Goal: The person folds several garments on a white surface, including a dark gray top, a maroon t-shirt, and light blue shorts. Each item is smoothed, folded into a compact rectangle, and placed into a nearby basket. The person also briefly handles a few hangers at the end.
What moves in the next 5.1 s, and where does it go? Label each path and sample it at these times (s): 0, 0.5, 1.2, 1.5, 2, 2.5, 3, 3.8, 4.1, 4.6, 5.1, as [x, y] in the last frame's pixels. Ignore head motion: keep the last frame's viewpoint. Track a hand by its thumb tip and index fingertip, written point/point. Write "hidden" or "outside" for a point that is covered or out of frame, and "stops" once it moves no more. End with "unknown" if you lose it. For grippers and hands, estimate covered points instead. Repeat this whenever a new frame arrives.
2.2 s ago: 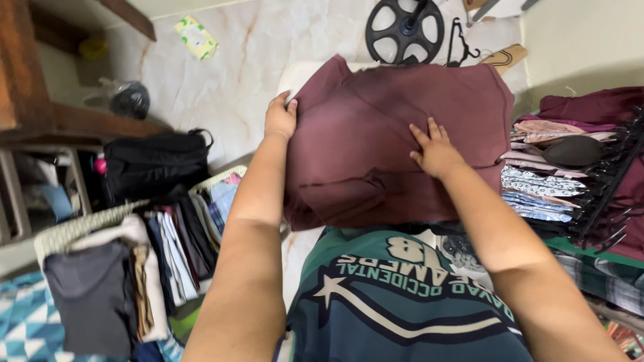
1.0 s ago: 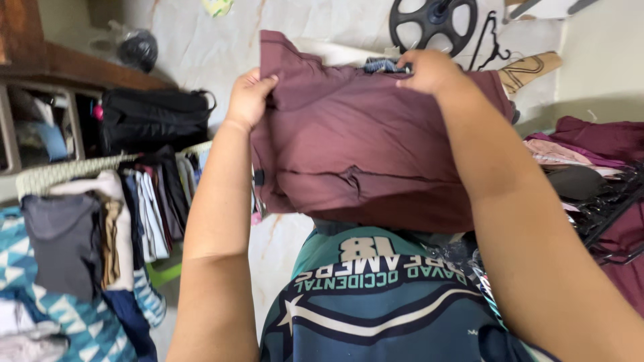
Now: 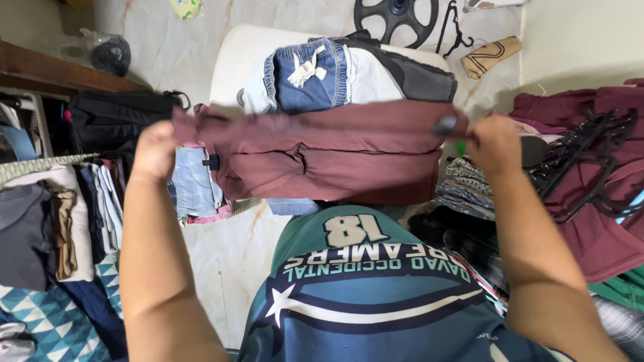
maroon t-shirt: [327, 149] [325, 162] [310, 152] [310, 159] [310, 162] [281, 155] [294, 156] [295, 158] [298, 164] [299, 164] [309, 146]
left hand: [189, 135]/[191, 130] [216, 195]/[221, 189] [193, 167]/[196, 160] [186, 131]/[197, 120] [201, 138]/[200, 131] [212, 143]/[206, 130] [267, 194]/[272, 177] [243, 165]/[245, 167] [221, 134]/[222, 121] [208, 127]/[204, 115] [289, 189]/[300, 154]
right hand: [470, 137]/[471, 135] [451, 185]/[448, 176] [388, 115]/[385, 99] [387, 130]/[392, 116] [404, 125]/[412, 115] [266, 171]/[273, 152] [302, 172]/[303, 163] [289, 149]/[293, 129] [271, 131]/[271, 118] [277, 124]/[281, 111] [324, 162]/[330, 133]

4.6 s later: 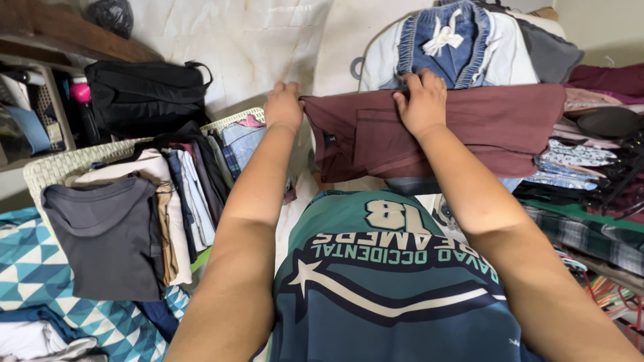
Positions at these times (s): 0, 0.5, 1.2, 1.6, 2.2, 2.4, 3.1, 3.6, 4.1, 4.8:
maroon t-shirt: [423, 139] [439, 119] [443, 108] [443, 106] [442, 108] [409, 106] [380, 112] [432, 113] [427, 116] [413, 118]
left hand: [308, 102]/[301, 88] [420, 166]/[435, 128] [516, 163]/[520, 130] [521, 167]/[519, 136] [483, 83]/[470, 83] [444, 82]/[435, 90] [420, 113]/[407, 89] [477, 126]/[464, 82] [476, 144]/[481, 103] [484, 75]/[474, 56]
right hand: [397, 96]/[403, 81] [447, 136]/[457, 104] [537, 119]/[517, 124] [546, 114]/[523, 119] [527, 121]/[528, 79] [457, 141]/[450, 104] [461, 114]/[456, 103] [538, 110]/[527, 82] [519, 118]/[510, 104] [508, 71]/[501, 65]

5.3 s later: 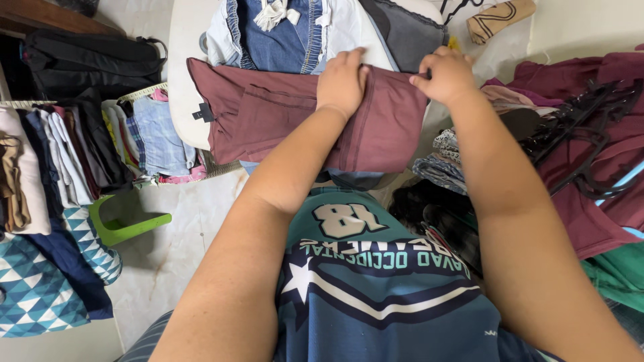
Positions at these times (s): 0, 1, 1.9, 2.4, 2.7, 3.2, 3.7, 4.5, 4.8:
maroon t-shirt: [302, 116] [313, 114] [241, 139] [203, 122] [198, 106] [200, 121] [203, 132] [203, 51] [208, 73]
light blue drawstring shorts: [292, 58] [292, 58] [292, 58] [292, 58] [292, 58] [292, 58] [292, 58] [292, 58] [324, 102]
left hand: [366, 73]/[364, 55] [379, 130]/[393, 99] [169, 87]/[226, 87] [217, 102]/[224, 88] [225, 102]/[236, 81] [227, 152]/[233, 126] [239, 139]/[243, 131] [224, 104]/[223, 108] [267, 148]/[265, 149]
right hand: [412, 81]/[424, 75] [413, 83]/[435, 64] [301, 99]/[289, 41] [273, 98]/[269, 75] [356, 115]/[365, 100] [310, 130]/[322, 129] [279, 129]/[287, 109] [294, 112]/[310, 112] [283, 162]/[294, 156]

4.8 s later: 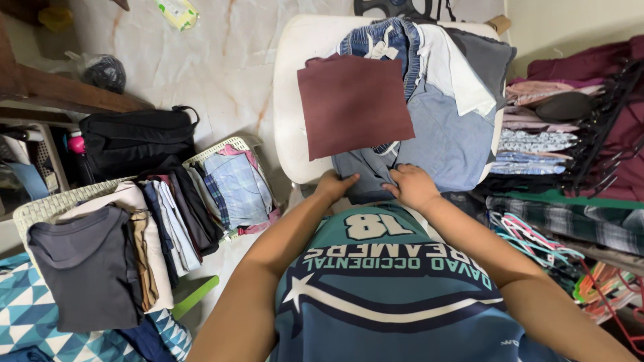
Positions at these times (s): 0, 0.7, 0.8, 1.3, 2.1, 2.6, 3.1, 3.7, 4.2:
maroon t-shirt: [355, 106] [355, 106] [355, 106] [360, 94] [417, 88] [419, 88] [449, 66] [383, 65] [412, 54]
light blue drawstring shorts: [421, 121] [422, 133] [436, 128] stops
left hand: [356, 178]/[347, 181] [310, 203]/[296, 196] [306, 190]/[287, 179] [327, 108]/[319, 97] [355, 130]/[332, 98] [305, 106]/[299, 104] [239, 27]/[230, 10] [328, 123]/[324, 109] [251, 120]/[250, 101]
right hand: [387, 185]/[393, 177] [395, 173]/[408, 166] [400, 148]/[417, 137] [398, 109]/[409, 81] [443, 113]/[447, 86] [510, 55]/[510, 58] outside [452, 104]/[454, 84] [540, 76]/[530, 64]

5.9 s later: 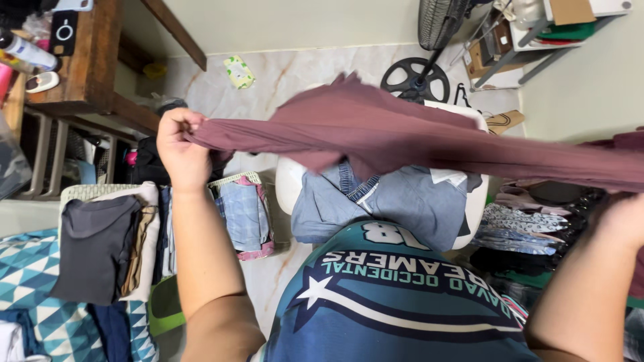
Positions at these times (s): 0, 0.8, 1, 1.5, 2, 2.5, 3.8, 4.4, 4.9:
maroon t-shirt: [387, 131] [386, 87] [365, 127] [372, 154] [362, 181] [372, 186] [374, 192] [362, 184] [379, 171]
left hand: [213, 128]/[206, 125] [178, 91]/[177, 84] [132, 73]/[132, 84] [230, 78]/[227, 77] [250, 177]/[235, 165] [357, 202]/[352, 181] [300, 217]/[302, 211] [372, 246]/[355, 238] [294, 202]/[288, 201]

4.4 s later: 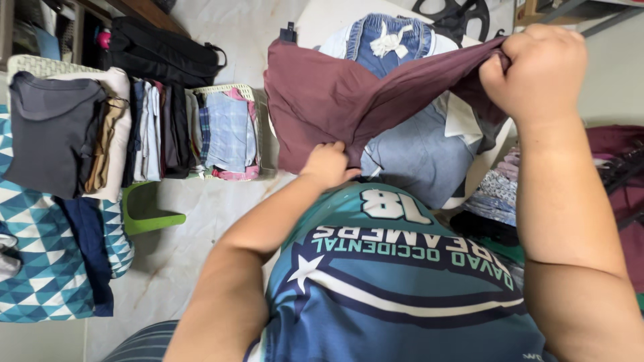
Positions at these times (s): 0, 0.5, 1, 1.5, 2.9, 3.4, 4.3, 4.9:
maroon t-shirt: [362, 101] [386, 87] [440, 81] [449, 88] outside [375, 116] [391, 110] [402, 101]
left hand: [358, 174]/[342, 163] [282, 107]/[275, 105] [259, 60]/[252, 62] [271, 71]/[264, 65] outside [289, 162]/[292, 146] [297, 150]/[299, 132] [331, 165]/[327, 150]
right hand: [507, 66]/[515, 67] [551, 82]/[554, 79] [600, 93]/[602, 94] [617, 95]/[621, 96] outside/[641, 64] [481, 198]/[476, 188] [506, 87]/[512, 85] [376, 166]/[371, 140]

